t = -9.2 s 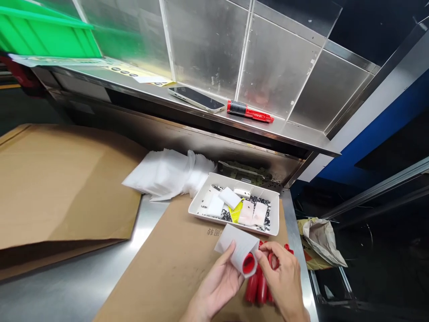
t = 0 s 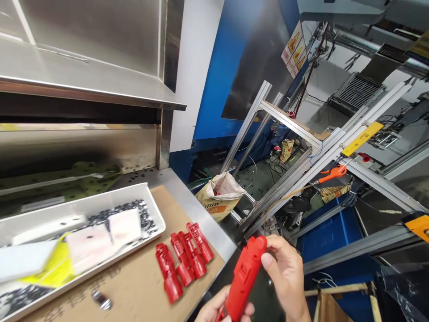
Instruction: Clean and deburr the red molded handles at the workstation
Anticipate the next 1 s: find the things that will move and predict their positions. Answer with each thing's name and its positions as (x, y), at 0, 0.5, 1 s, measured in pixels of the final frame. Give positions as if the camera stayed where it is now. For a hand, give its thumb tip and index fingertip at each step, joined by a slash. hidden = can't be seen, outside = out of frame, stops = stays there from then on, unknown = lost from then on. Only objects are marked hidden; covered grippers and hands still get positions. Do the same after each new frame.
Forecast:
red molded handle: (244, 278) (259, 293) (244, 289)
right hand: (261, 255)/(256, 253) (277, 256)/(273, 259) outside/(254, 247)

